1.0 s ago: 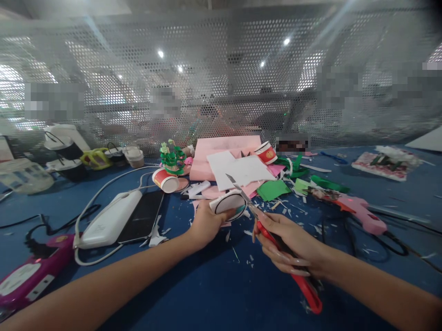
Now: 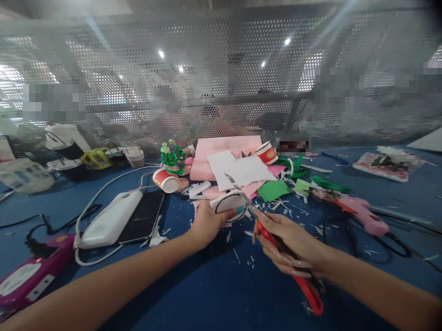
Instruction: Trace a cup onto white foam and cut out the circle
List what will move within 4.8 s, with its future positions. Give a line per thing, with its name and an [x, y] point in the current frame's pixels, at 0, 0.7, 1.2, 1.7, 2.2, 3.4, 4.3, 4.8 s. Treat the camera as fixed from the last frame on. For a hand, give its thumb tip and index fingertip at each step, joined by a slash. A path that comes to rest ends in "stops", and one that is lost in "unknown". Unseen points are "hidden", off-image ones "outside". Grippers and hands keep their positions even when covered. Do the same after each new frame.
left hand: [239, 212]/[236, 205] [238, 213]/[235, 214] [238, 212]/[234, 210] [238, 209]/[235, 200] [239, 211]/[235, 201] [237, 211]/[235, 204] [238, 212]/[236, 206] [237, 215]/[237, 211]

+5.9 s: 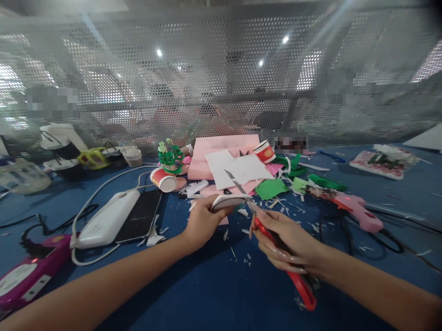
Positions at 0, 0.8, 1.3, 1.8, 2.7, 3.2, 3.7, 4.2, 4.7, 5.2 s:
left hand: [233, 209]/[233, 204] [229, 209]/[230, 199] [232, 206]/[230, 199] [232, 207]/[231, 197] [234, 213]/[234, 205] [230, 203]/[226, 192] [231, 206]/[228, 193] [227, 209]/[224, 196] [231, 213]/[232, 202] [229, 206]/[226, 194]

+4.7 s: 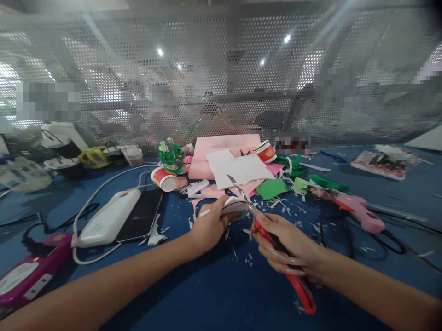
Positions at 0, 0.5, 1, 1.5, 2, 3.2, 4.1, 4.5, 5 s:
left hand: [232, 213]/[233, 201] [230, 206]/[227, 194] [227, 207]/[226, 195] [234, 214]/[233, 207] [230, 206]/[232, 196] [232, 211]/[230, 193] [234, 214]/[231, 202] [229, 209]/[227, 193] [231, 215]/[231, 201]

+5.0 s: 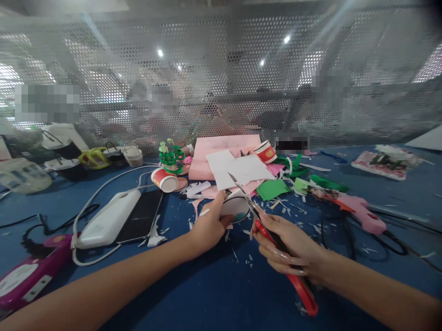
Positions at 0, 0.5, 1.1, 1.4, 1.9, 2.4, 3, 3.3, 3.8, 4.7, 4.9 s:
white foam piece with traced black circle: [234, 207] [233, 205] [232, 202] [232, 204] [236, 205] [234, 200] [230, 199] [229, 197] [231, 199] stops
left hand: [231, 215]/[231, 201] [229, 212]/[228, 201] [228, 212]/[229, 199] [231, 213]/[230, 200] [233, 217]/[233, 210] [236, 208]/[237, 204] [234, 206]/[232, 203] [235, 204]/[232, 202] [237, 209]/[235, 205] stops
right hand: [257, 211]/[254, 232] [255, 211]/[252, 231] [255, 214]/[251, 235] [255, 214]/[251, 235] [256, 212]/[249, 232] [261, 201]/[259, 230] [259, 204]/[254, 228] [258, 206]/[255, 232] [258, 208]/[260, 233] stops

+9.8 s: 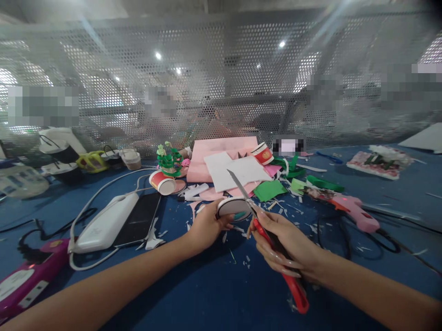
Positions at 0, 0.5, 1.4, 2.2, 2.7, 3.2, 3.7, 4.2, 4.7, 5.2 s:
left hand: [235, 215]/[233, 207] [233, 215]/[232, 206] [231, 215]/[230, 208] [232, 209]/[226, 194] [227, 211]/[229, 197] [228, 213]/[231, 208] [228, 210]/[229, 202] [230, 212]/[227, 198] [230, 213]/[229, 203] [228, 210]/[228, 199]

